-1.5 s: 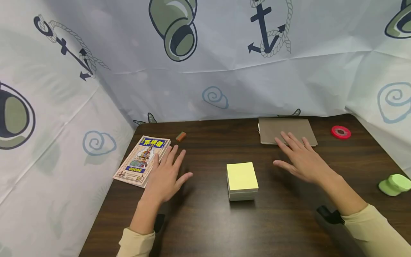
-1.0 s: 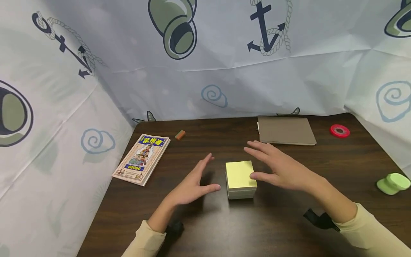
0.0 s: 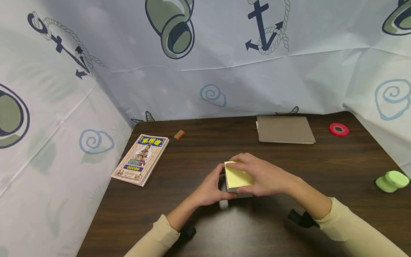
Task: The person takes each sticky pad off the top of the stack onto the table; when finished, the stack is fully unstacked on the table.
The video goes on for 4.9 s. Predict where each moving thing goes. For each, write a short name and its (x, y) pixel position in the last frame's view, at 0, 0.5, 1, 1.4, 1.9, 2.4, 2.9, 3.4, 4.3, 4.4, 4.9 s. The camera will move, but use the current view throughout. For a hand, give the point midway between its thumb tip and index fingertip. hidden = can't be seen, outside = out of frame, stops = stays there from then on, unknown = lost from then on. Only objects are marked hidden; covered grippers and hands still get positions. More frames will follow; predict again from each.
yellow sticky pad: (239, 175) (279, 154) (316, 162) (314, 160) (317, 159) stops
pale pink printed sticky pad: hidden (239, 176) (239, 176) (239, 176) (239, 176) (239, 178) (240, 177) (277, 150) (284, 155) stops
right hand: (226, 178) (265, 156) (302, 160) (303, 157) (249, 167) (223, 181) (227, 177) (262, 150) (269, 154) (264, 153) (226, 181)

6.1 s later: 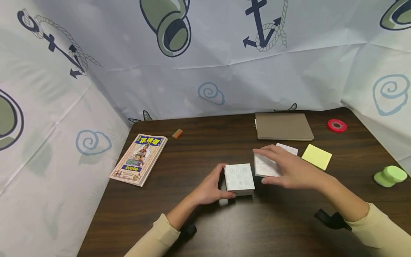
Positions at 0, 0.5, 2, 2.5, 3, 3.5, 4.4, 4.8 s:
white printed sticky pad: (268, 164) (317, 182) (326, 183) stops
pale blue printed sticky pad: (240, 177) (240, 177) (239, 178) (243, 176) (283, 175) (285, 182) (291, 182) (291, 182)
right hand: (253, 166) (300, 181) (224, 181) (229, 177) (267, 175) (270, 182) (232, 181) (224, 182)

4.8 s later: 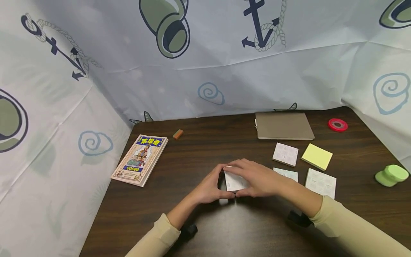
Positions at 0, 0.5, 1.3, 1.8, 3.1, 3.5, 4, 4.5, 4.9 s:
white printed sticky pad: (238, 178) (245, 176) (254, 151) stops
bright pink sticky pad: hidden (234, 179) (234, 179) (234, 179) (241, 178) (266, 176) (269, 208) (267, 213) (268, 213)
right hand: (224, 181) (232, 177) (243, 153) (241, 151) (231, 178) (254, 178) (258, 211) (256, 217) (248, 197)

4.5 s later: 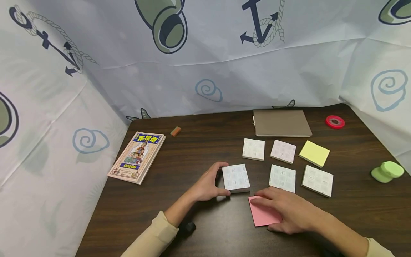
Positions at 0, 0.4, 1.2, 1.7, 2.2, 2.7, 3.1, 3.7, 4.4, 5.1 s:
pale blue printed sticky pad: (236, 177) (236, 177) (235, 178) (258, 177) (300, 208) (299, 209) (295, 211) stops
bright pink sticky pad: hidden hidden hidden (236, 178) (236, 178) (236, 178) (236, 178) (236, 178) (236, 179) (302, 183)
right hand: (254, 214) (246, 195) (223, 181) (246, 183) (282, 212) (283, 214) (281, 204) (230, 181) (225, 181) (285, 187)

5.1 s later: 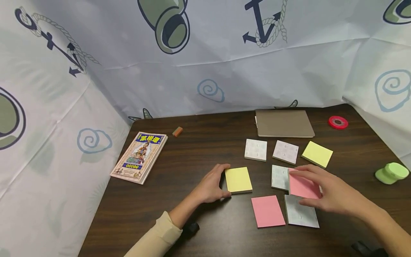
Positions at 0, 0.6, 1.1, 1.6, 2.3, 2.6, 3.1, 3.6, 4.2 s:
bright pink sticky pad: (305, 184) (344, 216) stops
yellow sticky pad: (238, 180) (238, 180) (238, 180) (238, 180) (238, 180) (237, 180) (243, 177) (307, 161) (349, 166)
right hand: (288, 188) (325, 220) (325, 216) (267, 188) (227, 183) (226, 183) (232, 180) (293, 164) (334, 167)

